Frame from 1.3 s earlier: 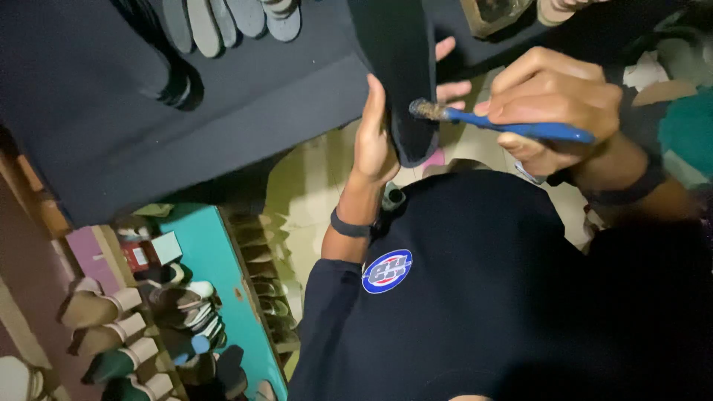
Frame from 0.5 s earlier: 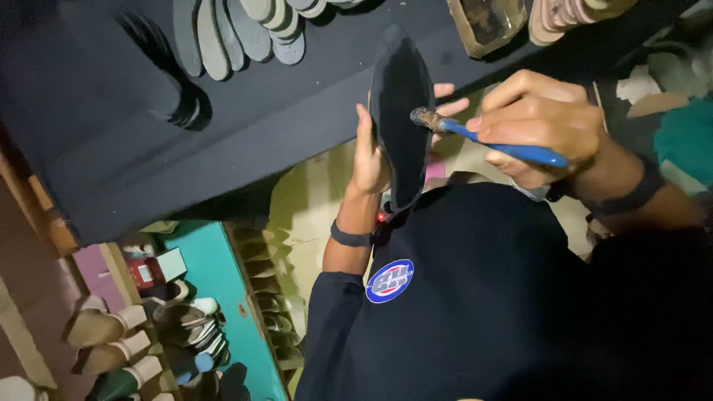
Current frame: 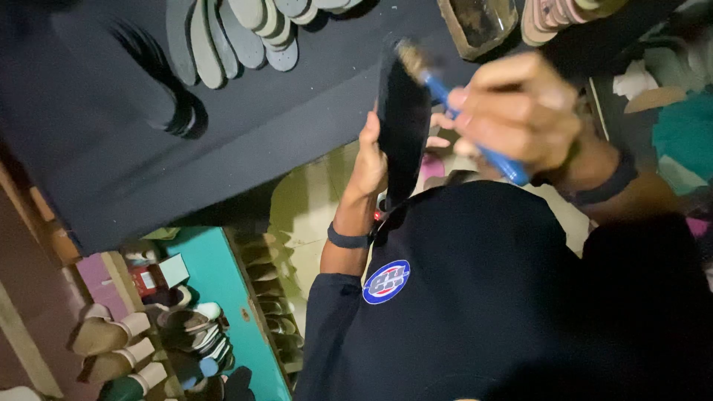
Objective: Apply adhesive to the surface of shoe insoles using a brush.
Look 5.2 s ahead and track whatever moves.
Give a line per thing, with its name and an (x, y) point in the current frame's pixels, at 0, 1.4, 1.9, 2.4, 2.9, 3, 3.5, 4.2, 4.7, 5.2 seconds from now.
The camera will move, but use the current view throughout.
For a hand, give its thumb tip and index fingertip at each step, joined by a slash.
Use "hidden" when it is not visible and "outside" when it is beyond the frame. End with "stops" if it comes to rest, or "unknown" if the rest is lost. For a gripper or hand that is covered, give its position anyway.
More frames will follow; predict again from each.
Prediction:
black insole: (402, 120) (399, 105) (400, 102) (402, 108) (390, 86) (387, 91) (395, 98) (389, 96) (380, 92) (363, 90)
blue-handled glue brush: (459, 109) (445, 94) (442, 101) (438, 118) (432, 138) (431, 146) (469, 87) (466, 99) (468, 160) (460, 161)
left hand: (368, 112)/(426, 93) (343, 85)/(418, 58) (353, 71)/(424, 50) (350, 78)/(429, 59) (331, 74)/(419, 55) (326, 72)/(415, 48) (334, 81)/(421, 60) (325, 73)/(400, 31) (318, 67)/(385, 26) (300, 69)/(364, 19)
right hand: (453, 148)/(465, 123) (437, 122)/(453, 101) (434, 129)/(445, 107) (428, 141)/(439, 120) (429, 155)/(437, 136) (434, 174)/(436, 154) (461, 113)/(475, 88) (458, 120)/(471, 104) (463, 176)/(467, 158) (455, 178)/(462, 162)

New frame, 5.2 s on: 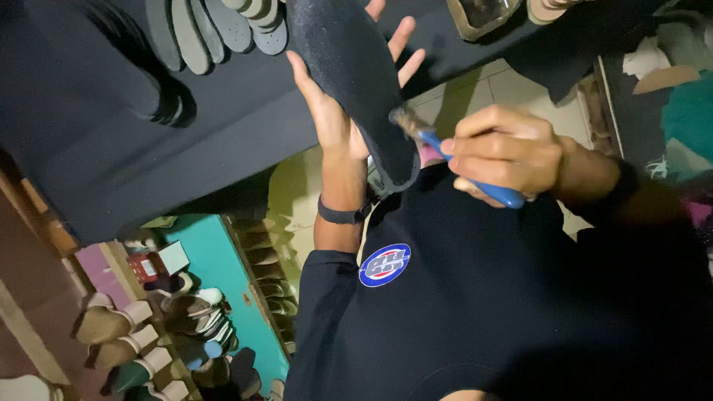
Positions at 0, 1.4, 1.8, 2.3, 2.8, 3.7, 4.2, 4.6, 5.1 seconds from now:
black insole: (354, 78) (357, 78) (378, 78) (380, 74) (376, 80) (384, 70) (382, 70) (369, 68) (355, 61)
blue-handled glue brush: (455, 157) (491, 140) (474, 157) (456, 182) (456, 181) (462, 182) (458, 187) (454, 185) (473, 161)
left hand: (285, 57)/outside (284, 60)/(353, 18) (311, 55)/(387, 21) (315, 51)/(391, 25) (304, 48)/(384, 20) (303, 29)/(372, 16) (307, 31)/(371, 20) (287, 34)/(343, 17) (278, 26)/outside
right hand: (450, 175)/(457, 159) (484, 161)/(485, 139) (468, 172)/(466, 147) (456, 195)/(455, 176) (455, 197)/(458, 181) (463, 206)/(466, 186) (455, 208)/(455, 188) (453, 208)/(449, 191) (476, 174)/(477, 155)

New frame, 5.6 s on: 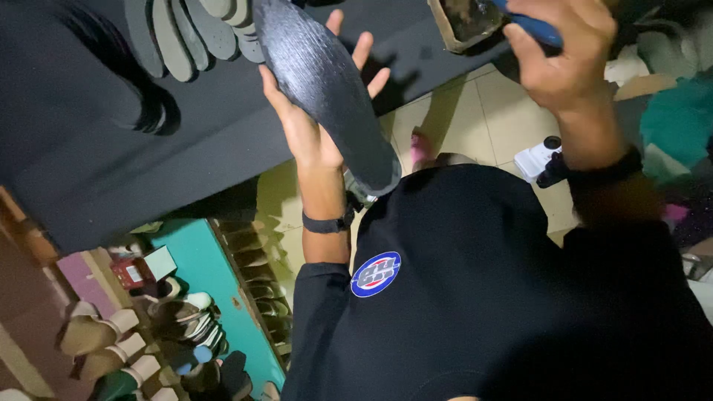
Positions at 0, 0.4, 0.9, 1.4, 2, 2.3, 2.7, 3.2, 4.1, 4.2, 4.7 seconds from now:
black insole: (325, 89) (335, 100) (375, 100) (498, 152) outside outside outside outside outside outside outside
blue-handled glue brush: (521, 17) (478, 41) (459, 39) stops
left hand: (260, 71)/(316, 18) (277, 79)/(334, 40) (332, 53)/(403, 53) (509, 88)/(562, 131) outside outside outside outside outside outside outside
right hand: (525, 32)/(521, 17) (474, 57)/(470, 43) (475, 130)/(489, 110) (483, 230)/(495, 213) (641, 307)/(649, 296) (707, 363)/outside outside outside outside outside outside

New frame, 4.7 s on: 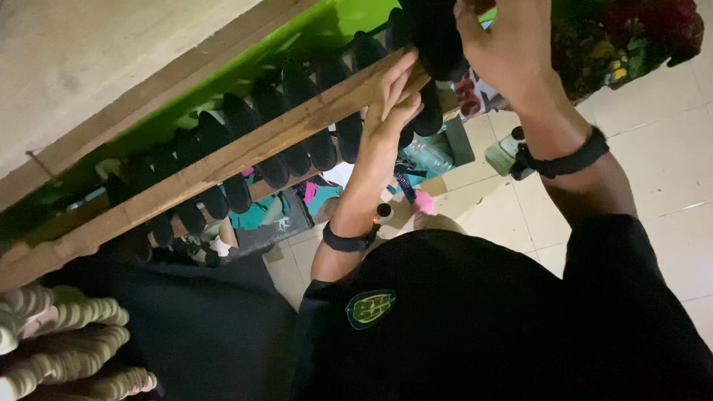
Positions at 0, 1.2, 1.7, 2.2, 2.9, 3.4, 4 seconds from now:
black insole: (432, 28) (442, 44) hidden hidden hidden hidden hidden
left hand: (406, 104)/(410, 58) (309, 188)/(321, 166) (231, 388)/(234, 367) outside outside outside outside
right hand: (470, 9)/(468, 8) (453, 114)/(454, 111) (295, 276)/(288, 269) outside outside outside outside

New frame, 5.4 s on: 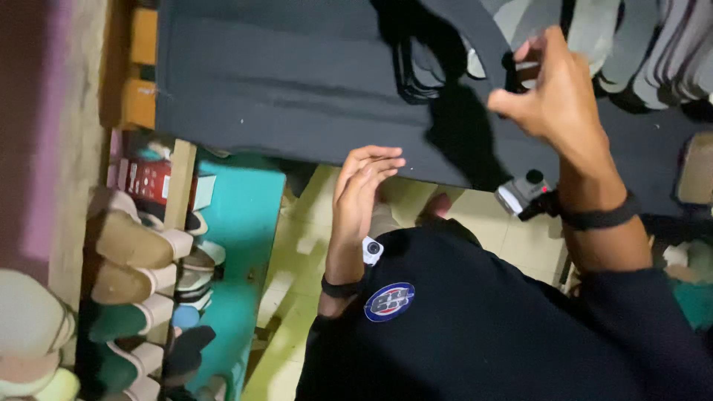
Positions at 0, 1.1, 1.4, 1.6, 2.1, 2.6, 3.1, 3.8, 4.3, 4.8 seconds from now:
black insole: (474, 28) (689, 188) (669, 189) (672, 189) (691, 180) (701, 185) (705, 193) (712, 200) (711, 220) (701, 214)
left hand: (370, 167)/(385, 149) (694, 185)/(706, 175) (676, 191)/(683, 173) (669, 185)/(691, 174) (667, 164)/outside (680, 162)/outside (684, 170)/outside (685, 178)/outside (694, 195)/outside (686, 186)/outside
right hand: (492, 96)/(528, 60) outside outside outside outside outside outside outside outside outside

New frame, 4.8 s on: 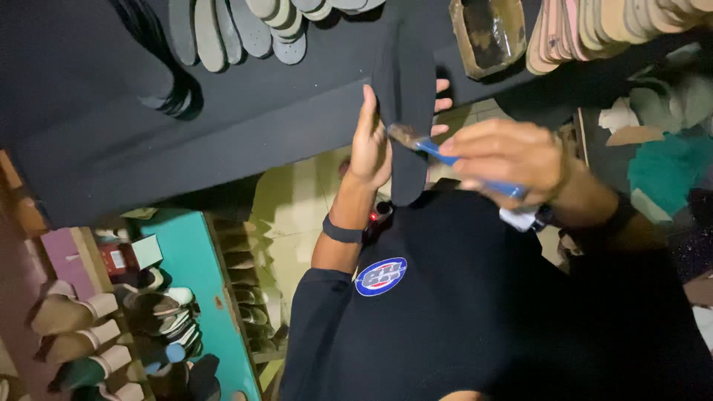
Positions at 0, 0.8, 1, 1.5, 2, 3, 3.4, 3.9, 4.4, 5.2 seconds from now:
blue-handled glue brush: (457, 162) (454, 150) (480, 129) (477, 92) (519, 90) (475, 97) (500, 79) (469, 108) (462, 128) (483, 95)
black insole: (405, 102) (404, 100) (410, 99) (410, 110) (412, 114) (415, 110) (418, 110) (409, 115) (408, 119) (412, 122)
left hand: (363, 86)/(430, 74) (366, 85)/(431, 77) (369, 86)/(437, 79) (370, 93)/(431, 89) (372, 96)/(435, 91) (379, 94)/(437, 95) (379, 93)/(443, 91) (374, 101)/(429, 98) (373, 104)/(429, 103) (377, 104)/(434, 103)
right hand: (462, 182)/(459, 163) (453, 168)/(456, 150) (484, 138)/(484, 124) (462, 125)/(478, 102) (513, 118)/(523, 93) (459, 130)/(479, 113) (487, 120)/(503, 97) (455, 133)/(472, 113) (453, 152)/(462, 130) (460, 128)/(479, 107)

